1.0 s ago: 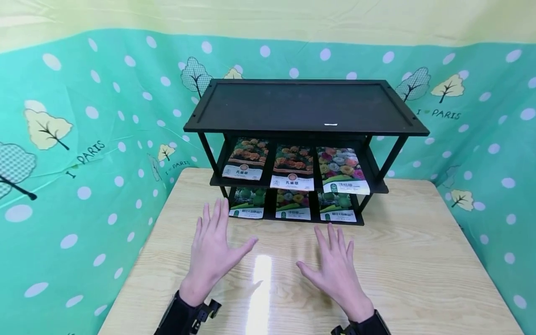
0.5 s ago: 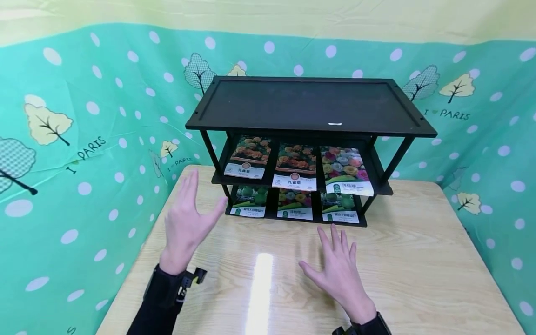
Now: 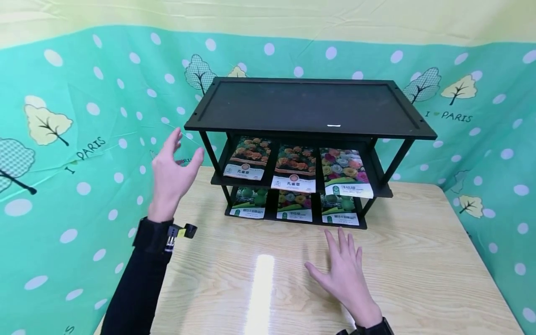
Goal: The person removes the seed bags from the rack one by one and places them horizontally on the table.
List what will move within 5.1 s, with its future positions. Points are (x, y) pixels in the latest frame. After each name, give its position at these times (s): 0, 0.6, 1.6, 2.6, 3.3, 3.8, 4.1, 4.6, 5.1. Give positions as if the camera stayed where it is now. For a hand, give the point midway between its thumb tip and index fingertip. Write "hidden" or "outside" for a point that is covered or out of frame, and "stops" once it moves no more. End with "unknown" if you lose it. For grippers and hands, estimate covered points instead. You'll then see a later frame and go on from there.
left hand: (189, 138) (211, 151) (217, 172) stops

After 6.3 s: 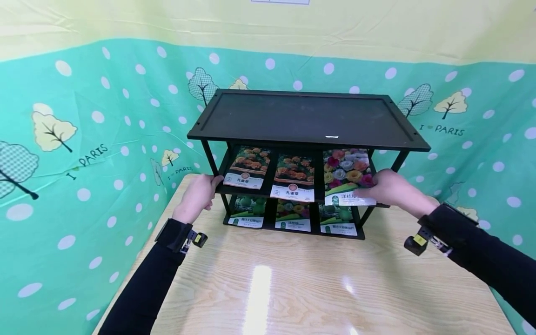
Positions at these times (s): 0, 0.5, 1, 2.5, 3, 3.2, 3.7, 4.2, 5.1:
multicolored flower seed packet: (348, 177) (356, 191) (381, 217) hidden hidden (400, 276) stops
right hand: (366, 197) (375, 202) (406, 230) unknown

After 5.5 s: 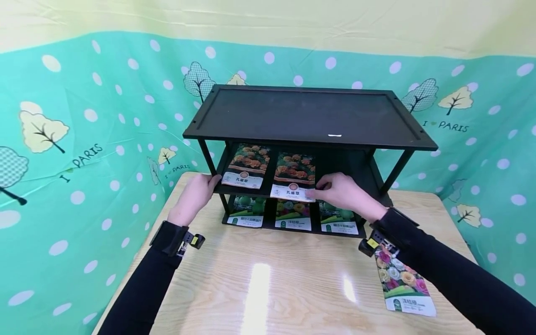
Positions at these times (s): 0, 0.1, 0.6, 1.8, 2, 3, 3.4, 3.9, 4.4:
orange marigold seed packet: (294, 177) (294, 177) (295, 176) (295, 178) (294, 178) (339, 195) (361, 220) (378, 242) (364, 269)
right hand: (315, 193) (313, 192) (315, 191) (317, 192) (318, 193) (371, 213) (399, 240) (413, 273) (392, 295)

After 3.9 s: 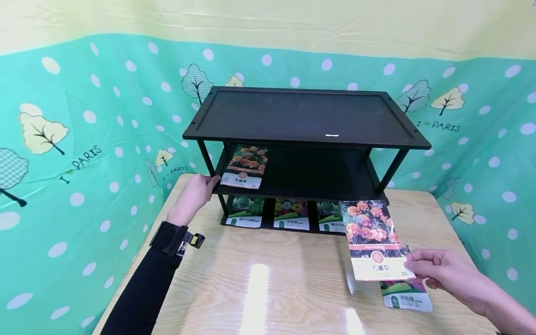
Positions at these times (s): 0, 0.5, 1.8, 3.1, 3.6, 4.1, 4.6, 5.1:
orange marigold seed packet: (374, 239) (362, 267) (356, 265) stops
right hand: (409, 269) (389, 291) (383, 288) (376, 256) (365, 232) (353, 227) (328, 213) (306, 194)

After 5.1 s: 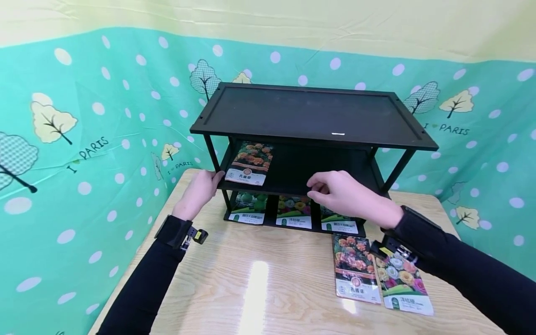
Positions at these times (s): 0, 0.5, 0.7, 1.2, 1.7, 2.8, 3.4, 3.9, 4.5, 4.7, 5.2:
orange marigold seed packet: (250, 164) (250, 164) (250, 164) (251, 164) (254, 163) (256, 161) (265, 162) (303, 165) (337, 185) (342, 195) (349, 233)
right hand: (310, 192) (282, 179) (272, 178) (267, 183) (265, 181) (268, 175) (284, 173) (318, 181) (353, 211) (363, 225) (370, 265)

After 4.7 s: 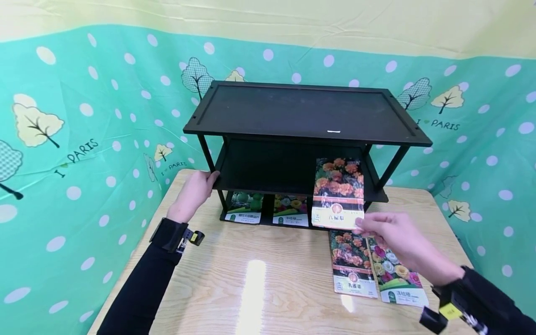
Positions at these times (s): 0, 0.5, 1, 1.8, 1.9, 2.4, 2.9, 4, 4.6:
orange marigold seed packet: (338, 193) (346, 230) (325, 253) (316, 257) stops
right hand: (359, 222) (367, 262) (345, 283) (336, 277) (337, 276) (338, 276) (346, 262) (357, 231) (348, 228)

